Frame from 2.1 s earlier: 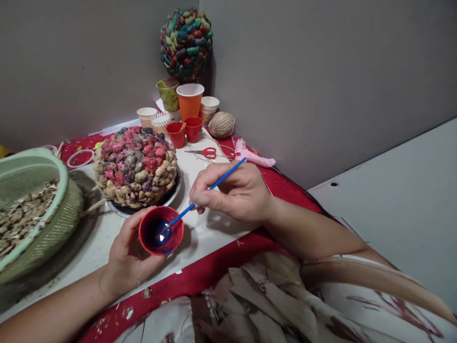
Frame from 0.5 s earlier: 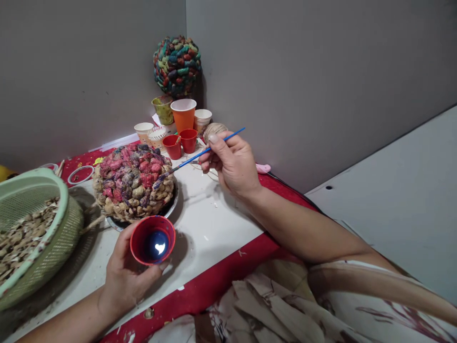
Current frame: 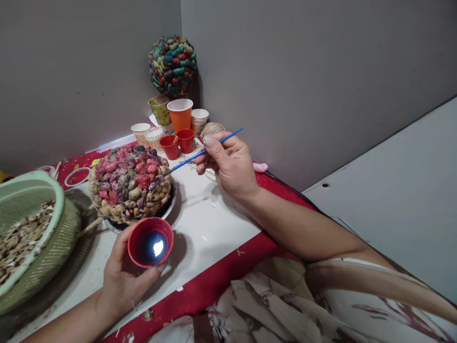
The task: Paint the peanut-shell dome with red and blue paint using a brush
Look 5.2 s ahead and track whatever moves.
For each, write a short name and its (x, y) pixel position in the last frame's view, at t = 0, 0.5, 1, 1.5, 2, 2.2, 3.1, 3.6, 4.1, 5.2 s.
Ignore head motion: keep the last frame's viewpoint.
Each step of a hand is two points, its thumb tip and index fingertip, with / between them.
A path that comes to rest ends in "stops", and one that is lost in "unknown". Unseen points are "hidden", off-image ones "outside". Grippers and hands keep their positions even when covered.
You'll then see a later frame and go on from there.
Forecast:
small red cup of blue paint: (151, 243) (150, 244) (150, 244) (149, 244) (150, 244) (153, 243) (162, 247) (146, 238) stops
blue paintbrush: (201, 152) (188, 160) (196, 150) (199, 148) (201, 149) (197, 188) (190, 222) (187, 197) (195, 155) (198, 156)
left hand: (163, 252)/(145, 224) (161, 253)/(144, 224) (161, 253)/(144, 223) (160, 254)/(144, 224) (162, 254)/(143, 223) (166, 254)/(147, 223) (173, 258)/(156, 224) (163, 253)/(142, 221) stops
right hand: (204, 136)/(207, 146) (194, 145)/(194, 152) (204, 131)/(205, 140) (205, 131)/(206, 138) (210, 132)/(209, 140) (197, 175)/(199, 179) (177, 240)/(179, 237) (178, 191)/(189, 193) (202, 137)/(205, 147) (204, 137)/(204, 145)

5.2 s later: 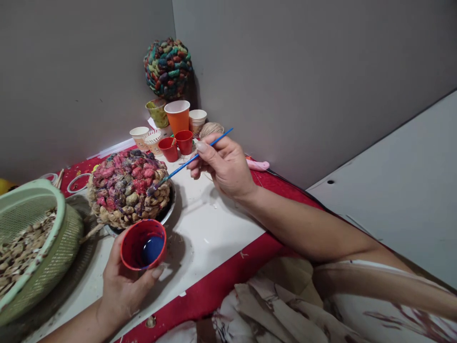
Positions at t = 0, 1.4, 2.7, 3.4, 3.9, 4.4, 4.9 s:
small red cup of blue paint: (144, 246) (151, 257) (176, 262) (172, 248) (178, 253) (173, 248) (158, 246)
blue paintbrush: (193, 159) (187, 170) (188, 176) (201, 170) (195, 232) (190, 234) (180, 208)
left hand: (160, 259)/(139, 226) (159, 261)/(146, 238) (175, 271)/(165, 244) (180, 261)/(168, 234) (182, 266)/(174, 236) (180, 261)/(169, 232) (177, 259)/(161, 233)
right hand: (198, 140)/(200, 148) (190, 162)/(189, 165) (189, 168)/(191, 168) (204, 154)/(206, 156) (181, 250)/(191, 243) (179, 238)/(188, 242) (175, 192)/(182, 192)

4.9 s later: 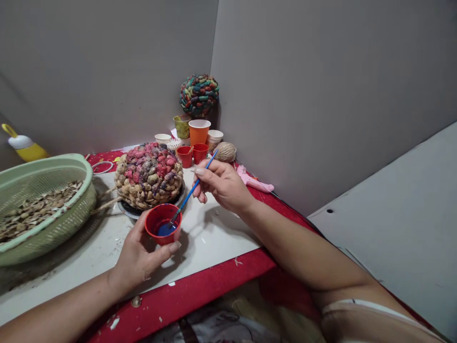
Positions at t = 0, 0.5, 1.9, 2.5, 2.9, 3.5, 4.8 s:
blue paintbrush: (193, 188) (208, 164) (207, 165) (207, 159) (214, 156) (215, 155) (200, 195)
right hand: (196, 169)/(197, 178) (210, 155)/(210, 159) (209, 155)/(208, 161) (214, 151)/(211, 155) (217, 148)/(214, 153) (218, 147)/(216, 152) (198, 194)/(200, 191)

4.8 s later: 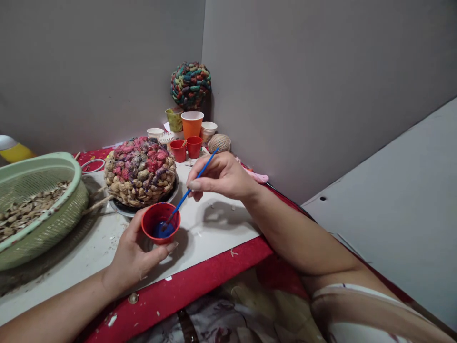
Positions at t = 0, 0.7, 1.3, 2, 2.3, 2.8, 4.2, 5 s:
blue paintbrush: (190, 190) (187, 193) (186, 178) (190, 169) (183, 176) (192, 181) (182, 184) (182, 199)
right hand: (188, 188)/(191, 185) (181, 198)/(186, 197) (186, 163)/(191, 165) (188, 165)/(194, 169) (180, 173)/(187, 176) (188, 179)/(189, 183) (182, 182)/(185, 186) (178, 202)/(172, 203)

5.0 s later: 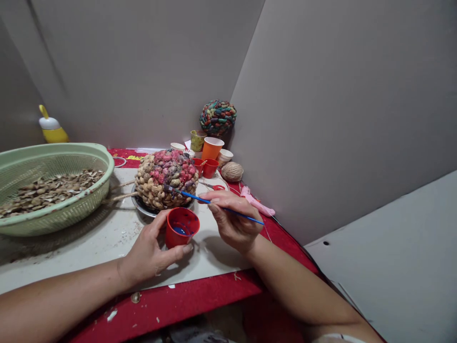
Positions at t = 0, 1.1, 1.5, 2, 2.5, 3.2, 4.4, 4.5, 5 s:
small red cup of blue paint: (182, 227) (179, 224) (186, 234) (187, 231) (183, 227) (177, 224) (173, 221) stops
blue paintbrush: (216, 206) (246, 197) (229, 216) (220, 221) (229, 201) (214, 196) (218, 188) stops
left hand: (190, 244)/(184, 216) (186, 241)/(181, 214) (186, 247)/(188, 217) (187, 244)/(188, 216) (187, 242)/(187, 213) (186, 242)/(181, 213) (185, 236)/(176, 213) stops
right hand: (207, 208)/(211, 206) (246, 194)/(241, 198) (217, 218)/(220, 223) (209, 223)/(214, 228) (228, 192)/(225, 199) (222, 182)/(217, 187) (219, 183)/(218, 189) (218, 184)/(217, 190) (216, 187)/(214, 192)

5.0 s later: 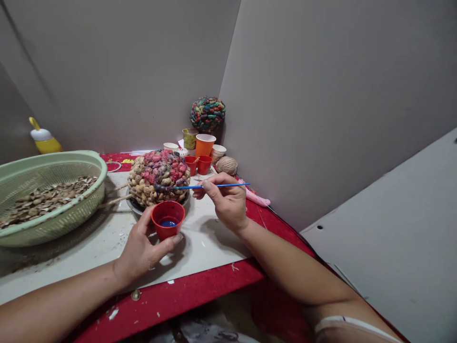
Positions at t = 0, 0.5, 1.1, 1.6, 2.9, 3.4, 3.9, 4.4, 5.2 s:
small red cup of blue paint: (168, 219) (168, 220) (168, 220) (169, 220) (173, 232) (177, 233) (172, 229) (175, 228) (175, 224)
blue paintbrush: (205, 187) (202, 187) (202, 187) (216, 183) (196, 208) (197, 207) (203, 199) (199, 199) (202, 195)
left hand: (178, 234)/(170, 212) (178, 234)/(171, 212) (178, 234)/(170, 212) (179, 235)/(170, 212) (182, 246)/(179, 219) (185, 249)/(183, 219) (188, 247)/(181, 220) (187, 249)/(182, 221) (189, 243)/(180, 216)
right hand: (203, 182)/(203, 188) (200, 184)/(199, 189) (199, 188)/(196, 186) (212, 181)/(210, 183) (184, 214)/(190, 216) (186, 216)/(192, 215) (192, 205)/(197, 203) (195, 193)/(195, 199) (201, 187)/(197, 195)

